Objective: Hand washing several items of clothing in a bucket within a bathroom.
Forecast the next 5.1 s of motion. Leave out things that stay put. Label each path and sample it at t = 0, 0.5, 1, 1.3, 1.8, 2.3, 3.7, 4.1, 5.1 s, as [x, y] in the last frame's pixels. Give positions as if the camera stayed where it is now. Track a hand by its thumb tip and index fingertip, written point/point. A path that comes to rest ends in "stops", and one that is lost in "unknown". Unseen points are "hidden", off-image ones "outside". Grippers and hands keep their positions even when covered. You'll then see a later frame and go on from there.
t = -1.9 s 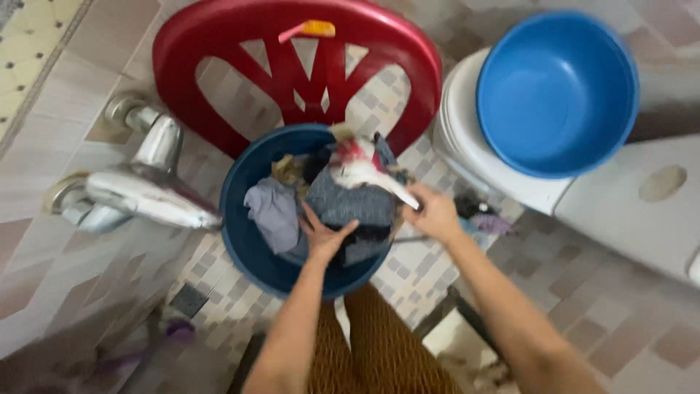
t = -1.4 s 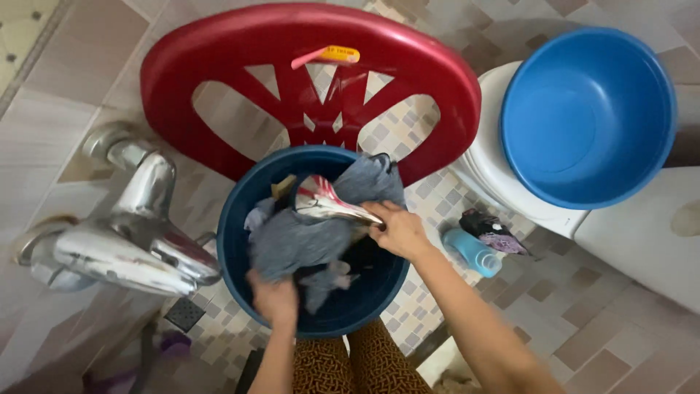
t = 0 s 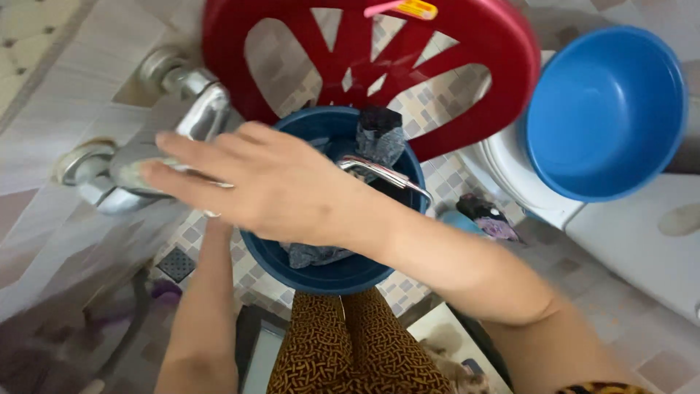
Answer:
chrome handheld shower head: [372, 171] [372, 171] [372, 171] [372, 171] [401, 177] [406, 204] [382, 206] stops
red plastic chair: [366, 60] [366, 57] [366, 81] [349, 86] [374, 106] stops
dark blue plastic bucket: [331, 200] [349, 197] [355, 212] [353, 211] [363, 214] stops
light blue detergent bottle: [462, 223] [462, 223] [462, 223] [462, 223] [462, 223] [462, 223] [462, 223] [462, 223] [519, 230]
translucent bottle cap: [482, 236] [482, 236] [482, 236] [482, 236] [482, 236] [482, 236] [482, 236] [482, 236] [522, 186]
blue-gray patterned garment: [315, 252] [315, 252] [315, 252] [315, 252] [315, 252] [419, 254] [397, 255] stops
tan garment: [304, 142] [304, 142] [304, 142] [304, 142] [304, 142] [322, 249] [354, 218] stops
left hand: [264, 197]/[243, 175] [276, 142]/[253, 117] [269, 166]/[257, 149] [253, 174]/[229, 169] [333, 240]/[325, 206] [360, 262]/[334, 237] [448, 282]/[456, 261] [453, 265]/[462, 250] [471, 258]/[485, 237]
right hand: [220, 190]/[150, 168] [516, 95]/[536, 88] [504, 100]/[512, 86] [491, 95]/[499, 81] [409, 195]/[417, 164] [425, 251]/[434, 237] [510, 254]/[513, 248] [476, 254]/[497, 248] [522, 246]/[542, 249]

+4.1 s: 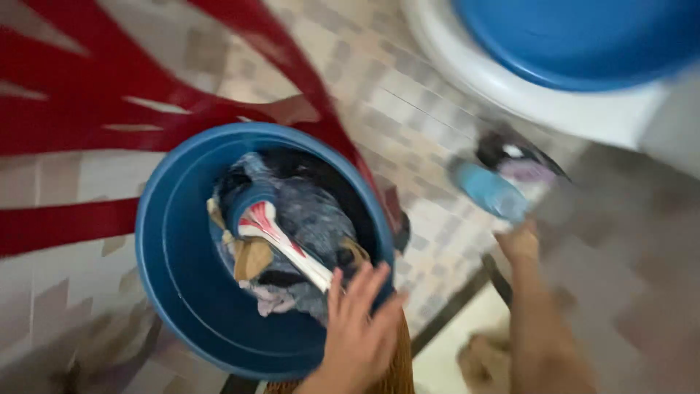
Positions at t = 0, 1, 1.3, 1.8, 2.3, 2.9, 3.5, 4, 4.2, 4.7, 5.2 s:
light blue detergent bottle: [487, 189] [524, 215] [543, 281] [446, 356] [412, 327] [403, 294] [397, 303] [393, 311] [396, 319] [394, 331] [407, 323]
translucent bottle cap: [509, 205] [510, 141] [465, 162] [358, 213] [163, 305] [125, 365] [151, 384] [148, 383] [150, 384] [156, 378] [151, 340]
left hand: [387, 316]/[395, 291] [332, 371]/[340, 335] outside outside [32, 342]/[96, 322] outside/[93, 372] outside/[113, 386] outside/[112, 385] outside/[116, 385] outside/[122, 380] outside/[104, 333]
right hand: [494, 232]/[527, 217] [520, 254]/[565, 252] [556, 381]/[614, 351] outside outside outside/[433, 345] outside/[422, 347] outside/[427, 359] outside/[427, 355] outside/[441, 368] outside/[491, 375]

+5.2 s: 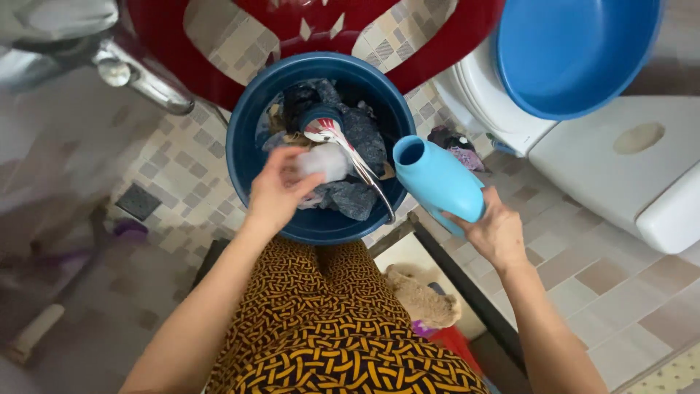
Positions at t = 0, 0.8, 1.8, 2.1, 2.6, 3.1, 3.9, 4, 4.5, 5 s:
chrome handheld shower head: [337, 137] [337, 137] [337, 137] [337, 137] [337, 137] [337, 137] [387, 118] [394, 120] stops
light blue detergent bottle: [440, 184] [450, 204] [468, 176] [447, 175] [446, 168] [438, 164] stops
translucent bottle cap: [323, 164] [522, 194] [450, 166] [443, 163] [455, 176] stops
blue-gray patterned garment: [355, 181] [355, 181] [355, 181] [355, 181] [355, 181] [355, 181] [317, 188] [344, 183] [368, 162] [310, 122]
tan garment: [293, 139] [293, 139] [293, 139] [293, 139] [293, 139] [314, 152] [315, 126] [332, 114] [377, 68] [377, 68]
pink underwear: [311, 200] [311, 200] [311, 200] hidden hidden hidden [245, 189] [272, 174] [327, 147] [303, 178]
black garment: hidden hidden hidden hidden hidden hidden [382, 130] [382, 130] [382, 130] [352, 121]
left hand: [322, 180]/[305, 152] [531, 239]/[555, 194] [488, 187]/[493, 167] [383, 149]/[386, 128] [264, 171]/[237, 156] [289, 172]/[298, 172] [293, 155]/[276, 139] [339, 154]/[309, 129] [328, 110]/[282, 84] [299, 134]/[283, 123]
right hand: [446, 214]/[480, 196] [476, 233]/[496, 221] [471, 200]/[483, 195] [458, 187]/[469, 178] [460, 188]/[472, 180] [451, 161]/[461, 148] [388, 166]/[401, 151] [389, 167]/[403, 155] [392, 173]/[405, 163] [395, 176]/[408, 164]

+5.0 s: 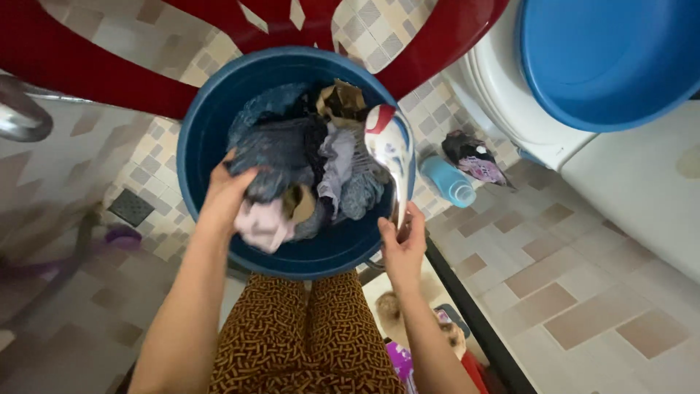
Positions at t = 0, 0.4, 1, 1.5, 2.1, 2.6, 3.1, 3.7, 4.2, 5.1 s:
chrome handheld shower head: [392, 151] [396, 155] [403, 152] [393, 154] [375, 158] [390, 159] [388, 164] [371, 161] [384, 157] [359, 156]
blue-gray patterned garment: [276, 153] [281, 166] [268, 135] [283, 195] [278, 110] stops
tan garment: [341, 102] [341, 102] [341, 102] [341, 102] [341, 102] [341, 102] [341, 102] [249, 143] [254, 116] [288, 139]
lavender garment: [337, 162] [337, 162] [337, 162] [337, 162] [337, 162] [337, 162] [337, 162] [311, 155] [280, 158] [341, 184]
pink underwear: [264, 224] [341, 252] [358, 123] stops
black garment: [319, 164] [300, 150] [346, 109] [248, 147] [286, 127] [273, 117] [255, 144] stops
left hand: [261, 169]/[245, 151] [345, 210]/[317, 185] [354, 139]/[346, 88] [247, 185]/[232, 187] [355, 195]/[352, 152] [295, 119]/[292, 111] [332, 155]/[336, 134] [326, 203]/[305, 149] [282, 170]/[277, 155] [332, 176]/[320, 133]
right hand: [382, 222]/[401, 206] [382, 224]/[403, 206] [382, 224]/[407, 208] [380, 228]/[401, 209] [366, 230]/[387, 211] [372, 232]/[395, 213] [371, 232]/[395, 213] [359, 234]/[383, 211] [367, 231]/[390, 211] [354, 229]/[375, 207]

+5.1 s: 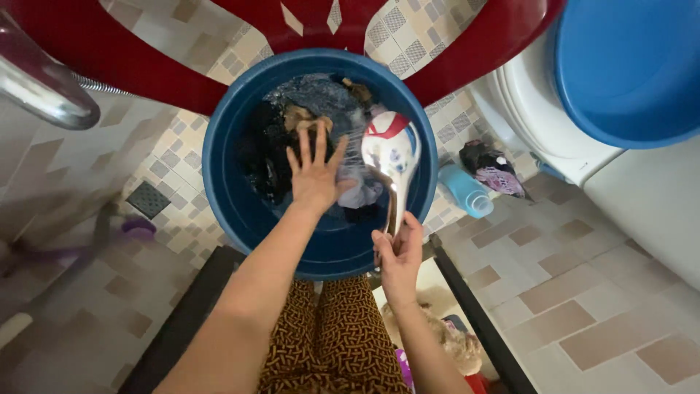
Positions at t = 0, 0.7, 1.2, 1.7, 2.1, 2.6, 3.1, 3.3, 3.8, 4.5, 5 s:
chrome handheld shower head: [393, 160] [378, 172] [687, 113] [659, 65] [639, 76] stops
blue-gray patterned garment: [323, 104] [323, 104] [323, 104] [371, 130] [354, 178] [331, 190] [342, 200] stops
lavender garment: [359, 188] [359, 188] [359, 188] [359, 188] [359, 188] [390, 204] [358, 137] [375, 108] stops
pink underwear: [399, 126] [399, 126] [399, 126] [399, 126] [399, 126] [399, 126] [399, 126] [355, 84] [366, 120] [377, 83] [372, 106]
left hand: [355, 176]/[346, 131] outside [300, 179]/[296, 152] [335, 125]/[333, 97] [320, 242]/[318, 226] [314, 277]/[311, 264] [326, 155]/[319, 154] [338, 125]/[329, 121] [343, 121]/[355, 113] [344, 130]/[352, 107] [335, 105]/[355, 109]
right hand: [378, 234]/[401, 212] [383, 243]/[406, 214] [621, 176]/[651, 164] [621, 109]/[670, 87] [620, 120]/[672, 94] [395, 215]/[396, 210] [370, 114]/[385, 97] [363, 119]/[361, 100] [353, 113]/[357, 118] [365, 126]/[372, 103] [318, 155]/[318, 147]

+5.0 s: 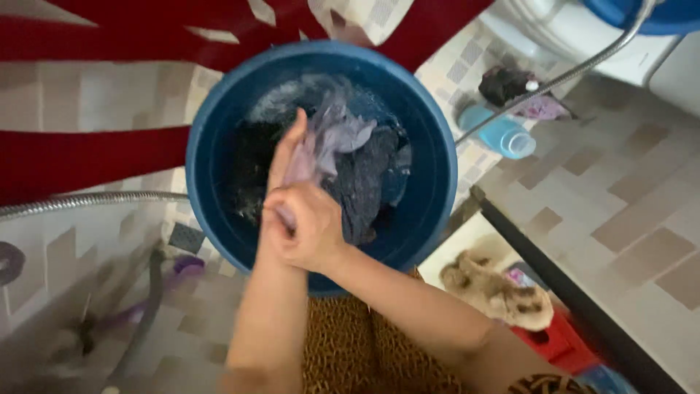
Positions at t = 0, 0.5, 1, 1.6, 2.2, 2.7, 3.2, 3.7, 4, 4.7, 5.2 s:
pink underwear: [306, 164] [322, 168] [347, 214] [302, 330] [196, 389] [289, 293] outside outside [305, 363] [257, 367] [304, 147]
left hand: [297, 133]/[322, 129] [312, 152]/[330, 151] [254, 205]/[251, 193] [315, 198]/[313, 179] [204, 276]/[178, 252] [259, 267]/[275, 247] [170, 306]/[190, 303] [137, 259]/[154, 255] [290, 295]/[264, 246] [210, 237]/[203, 212] [254, 128]/[258, 108]
right hand: [285, 209]/[281, 202] [320, 145]/[329, 146] [415, 165]/[413, 155] [366, 185]/[365, 177] [310, 253]/[286, 242] [382, 283]/[370, 270] [352, 213]/[343, 198] [400, 169]/[410, 156] [443, 115]/[448, 118] [474, 118]/[437, 105] [420, 77]/[412, 81]

